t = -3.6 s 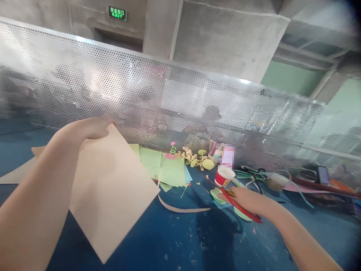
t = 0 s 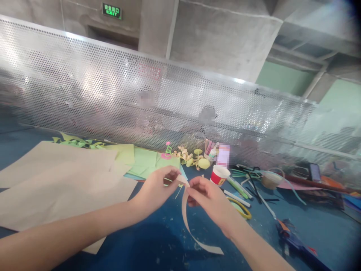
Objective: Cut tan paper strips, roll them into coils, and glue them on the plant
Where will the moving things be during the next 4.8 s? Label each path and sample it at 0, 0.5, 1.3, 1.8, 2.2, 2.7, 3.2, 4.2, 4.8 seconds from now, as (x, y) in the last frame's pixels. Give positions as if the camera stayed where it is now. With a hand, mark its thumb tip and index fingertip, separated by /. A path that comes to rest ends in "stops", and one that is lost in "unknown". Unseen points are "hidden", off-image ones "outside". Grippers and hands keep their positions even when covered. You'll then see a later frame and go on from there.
tan paper strip: (185, 215) (185, 210) (177, 204) (173, 199) (171, 199) (171, 209) (166, 210) (185, 192) (189, 195)
left hand: (177, 181)/(181, 177) (178, 184)/(182, 189) (184, 184)/(183, 181) (185, 178)/(188, 179) (184, 182)/(187, 188) (188, 186)/(189, 193) (189, 188)/(191, 190) (182, 192)/(188, 189) (184, 196)/(191, 194)
right hand: (187, 188)/(190, 189) (191, 190)/(192, 196) (185, 186)/(191, 185) (188, 185)/(189, 179) (190, 187)/(186, 188) (192, 185)/(189, 186) (190, 185)/(190, 183) (192, 192)/(192, 193) (195, 195)/(194, 196)

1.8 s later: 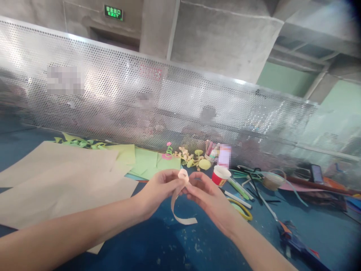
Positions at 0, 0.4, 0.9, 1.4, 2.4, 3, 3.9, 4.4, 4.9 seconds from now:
tan paper strip: (174, 199) (172, 200) (172, 209) (167, 211) (187, 192) (191, 195) (157, 213) (149, 217) (149, 218)
left hand: (186, 179)/(189, 180) (185, 182)/(188, 188) (189, 187)/(190, 194) (190, 189)/(192, 190) (183, 193)/(189, 189) (185, 197)/(192, 195) (191, 193)/(192, 194) (193, 194)/(190, 203) (192, 199)/(191, 205)
right hand: (189, 185)/(190, 179) (191, 187)/(187, 189) (193, 186)/(190, 187) (191, 185)/(191, 183) (193, 192)/(193, 194) (196, 195)/(195, 196) (197, 183)/(199, 188) (193, 189)/(194, 192) (191, 190)/(193, 191)

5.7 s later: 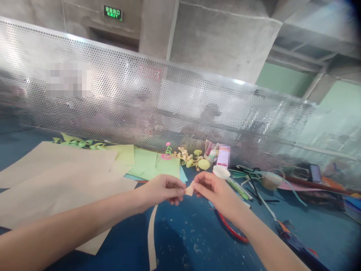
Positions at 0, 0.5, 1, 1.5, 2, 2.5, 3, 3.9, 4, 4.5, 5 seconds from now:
tan paper strip: (154, 212) (147, 217) (160, 213) (153, 212) (151, 214) (147, 217) (152, 214) (150, 215) (153, 214) (152, 210) (155, 213)
left hand: (188, 193)/(189, 195) (191, 195)/(190, 203) (188, 190)/(188, 198) (186, 196)/(185, 188) (189, 194)/(186, 188) (188, 194)/(187, 191) (188, 192)/(186, 193) (188, 184)/(191, 193) (189, 185)/(190, 194) (188, 187)/(189, 195) (184, 185)/(188, 195)
right hand: (193, 184)/(194, 186) (189, 188)/(191, 190) (189, 188)/(189, 188) (187, 189)/(188, 188) (188, 187)/(190, 186) (189, 185)/(189, 187) (190, 181)/(191, 187) (192, 179)/(192, 185) (190, 181)/(190, 187) (187, 187)/(186, 186) (191, 190)/(184, 189)

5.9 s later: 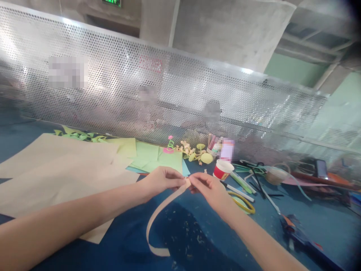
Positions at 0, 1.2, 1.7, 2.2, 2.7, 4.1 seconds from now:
tan paper strip: (158, 209) (188, 203) (196, 206) (198, 209) (197, 198) (189, 173)
left hand: (187, 182)/(187, 183) (182, 189)/(183, 191) (183, 195)/(184, 192) (184, 192)/(184, 195) (186, 197)/(187, 197) (184, 194)/(186, 194)
right hand: (191, 178)/(187, 181) (185, 191)/(185, 191) (184, 191)/(187, 184) (185, 189)/(184, 190) (186, 187)/(193, 186) (187, 191)/(182, 188)

